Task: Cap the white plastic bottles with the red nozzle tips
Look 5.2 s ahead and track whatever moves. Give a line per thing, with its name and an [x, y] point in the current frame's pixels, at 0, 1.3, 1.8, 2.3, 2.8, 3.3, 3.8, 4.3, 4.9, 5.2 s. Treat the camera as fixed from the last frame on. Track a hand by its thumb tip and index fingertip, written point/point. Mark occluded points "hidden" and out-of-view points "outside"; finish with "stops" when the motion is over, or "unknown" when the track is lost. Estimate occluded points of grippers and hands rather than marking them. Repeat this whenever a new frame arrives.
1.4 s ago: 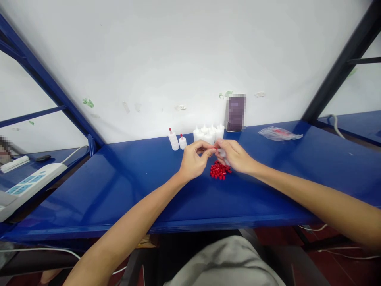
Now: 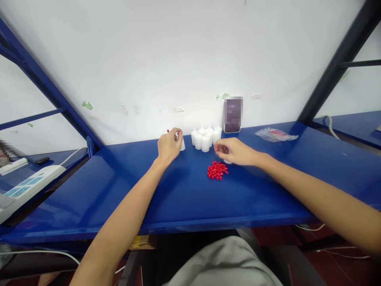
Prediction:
white nozzle cap: hidden [219, 148] [218, 149] [215, 153] [218, 151] [217, 152] [218, 151] [165, 137] [176, 121] [174, 132]
left hand: [182, 133]/[183, 133] [209, 163]/[218, 161] [206, 158]/[210, 157] [207, 155]/[208, 153] [210, 154]/[210, 152] [212, 155]/[212, 156] [214, 152]/[208, 163] [165, 135]/[162, 146] [173, 124]/[175, 122] [176, 125]/[176, 125]
right hand: [218, 154]/[218, 154] [218, 152]/[215, 146] [218, 154]/[213, 152] [215, 158]/[209, 155] [215, 156]/[214, 155] [214, 154]/[216, 158] [216, 149]/[217, 155] [212, 151]/[207, 135] [212, 145]/[210, 141] [209, 146]/[209, 142]

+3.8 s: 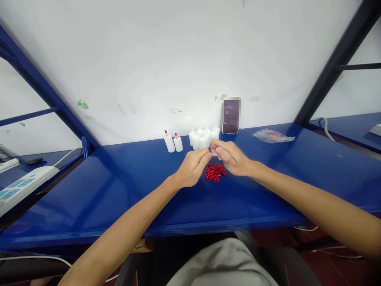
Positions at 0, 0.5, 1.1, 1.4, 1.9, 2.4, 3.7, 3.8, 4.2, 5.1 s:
white nozzle cap: [215, 153] [162, 138] [174, 122] [172, 133] [176, 134] stops
stack of white nozzle caps: [203, 143] [203, 143] [205, 149] [206, 148] [208, 149] [215, 150] [215, 153] [215, 152] [216, 154] [224, 143]
white nozzle cap: hidden hidden hidden hidden hidden hidden [212, 151] [213, 151] [214, 152] [159, 135]
left hand: [212, 153]/[206, 165] [163, 136]/[160, 147] [171, 124]/[172, 123] [174, 126]/[174, 126] [177, 132]/[177, 132] [196, 150]/[198, 152] [213, 152]/[210, 149] [212, 151]/[209, 149] [212, 154]/[210, 149] [165, 132]/[165, 134]
right hand: [214, 150]/[215, 157] [210, 152]/[205, 136] [210, 147]/[208, 142] [207, 147]/[207, 144] [208, 147]/[209, 143] [215, 147]/[215, 144] [204, 153]/[207, 157] [205, 154]/[207, 158] [206, 156]/[205, 160] [214, 140]/[218, 146]

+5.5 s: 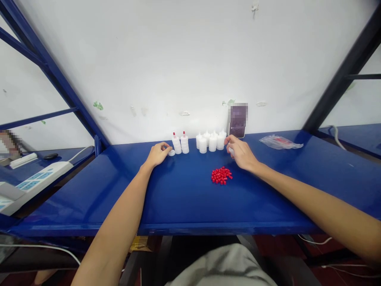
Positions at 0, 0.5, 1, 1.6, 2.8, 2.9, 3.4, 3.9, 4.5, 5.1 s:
stack of white nozzle caps: [230, 146] [227, 151] [226, 151] [226, 153] [224, 157] [224, 158] [223, 159] [225, 154] [227, 149] [224, 150]
white nozzle cap: hidden [225, 150] [224, 151] [224, 152] [223, 157] [223, 158] [221, 157] [209, 149] [171, 148] [171, 149]
left hand: [171, 148]/[170, 150] [213, 162]/[211, 163] [211, 171]/[216, 170] [212, 170]/[218, 168] [216, 164]/[217, 164] [215, 158]/[216, 157] [218, 160]/[219, 160] [204, 147]/[203, 147] [168, 145]/[168, 145] [201, 156]/[205, 155]
right hand: [231, 146]/[226, 146] [222, 153]/[218, 152] [220, 153]/[220, 156] [219, 153]/[224, 159] [220, 152]/[224, 163] [220, 152]/[224, 165] [214, 158]/[221, 165] [218, 153]/[216, 157] [224, 152]/[220, 148] [222, 152]/[218, 151]

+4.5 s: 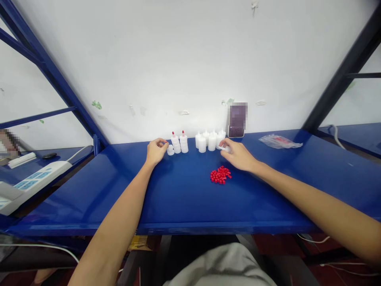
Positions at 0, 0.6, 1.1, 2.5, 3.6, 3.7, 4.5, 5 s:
stack of white nozzle caps: [226, 149] [223, 150] [224, 152] [221, 157] [223, 149] [224, 153] stops
white nozzle cap: hidden hidden hidden [218, 156] [160, 137] [153, 138] [170, 144] [169, 146]
left hand: [168, 145]/[167, 145] [200, 155]/[204, 154] [220, 176]/[222, 172] [215, 161]/[219, 159] [166, 133]/[164, 135] [160, 134]/[158, 136] [173, 141]/[169, 149] [214, 161]/[214, 167]
right hand: [223, 152]/[219, 147] [221, 152]/[217, 151] [221, 154]/[217, 155] [219, 160]/[215, 159] [222, 153]/[217, 153] [220, 154]/[218, 156] [221, 155]/[216, 152] [223, 156]/[216, 152]

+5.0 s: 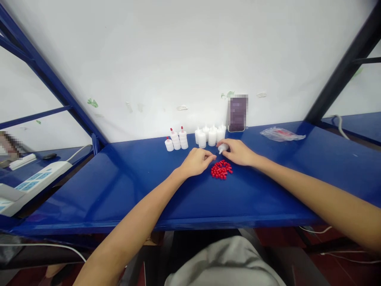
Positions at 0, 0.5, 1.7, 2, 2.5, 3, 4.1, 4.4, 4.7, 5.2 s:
stack of white nozzle caps: [223, 148] [221, 144] [219, 149] [218, 151] [219, 151] [226, 144] [228, 139] [226, 142] [226, 143] [226, 146]
white nozzle cap: [221, 149] [220, 145] [218, 148] [217, 150] [216, 150] [153, 134] [168, 140] stops
left hand: [215, 157]/[214, 162] [219, 163]/[218, 165] [212, 153]/[215, 151] [212, 155]/[217, 152] [214, 156]/[219, 152] [159, 130]/[159, 131] [210, 156]/[215, 153] [212, 162]/[222, 163] [211, 163]/[219, 166] [211, 165]/[217, 165]
right hand: [224, 151]/[217, 147] [222, 149]/[217, 143] [217, 152]/[214, 151] [212, 153]/[213, 155] [211, 154]/[212, 156] [214, 153]/[220, 145] [223, 142]/[224, 142] [221, 143]/[222, 144] [223, 143]/[222, 146] [222, 143]/[223, 150]

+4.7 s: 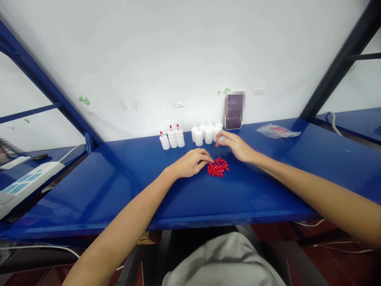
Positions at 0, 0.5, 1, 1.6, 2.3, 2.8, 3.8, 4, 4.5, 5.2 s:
stack of white nozzle caps: [223, 141] [222, 143] [218, 149] [213, 150] [161, 133] stops
stack of white nozzle caps: [216, 133] [216, 133] [216, 133] [216, 133] [216, 133] [216, 133] [218, 136] [221, 139] [220, 142] [224, 140]
left hand: [208, 161]/[216, 164] [208, 163]/[213, 163] [212, 151]/[213, 144] [212, 153]/[216, 150] [167, 126]/[168, 126] [161, 130]/[164, 130] [162, 133]/[164, 132] [159, 131]/[158, 125] [209, 154]/[212, 157] [215, 162]/[223, 160]
right hand: [219, 141]/[218, 143] [219, 141]/[219, 148] [216, 143]/[219, 154] [210, 149]/[212, 156] [214, 147]/[211, 144] [238, 136]/[228, 133] [222, 136]/[218, 133] [222, 133]/[225, 127] [218, 142]/[220, 139] [217, 146]/[219, 142]

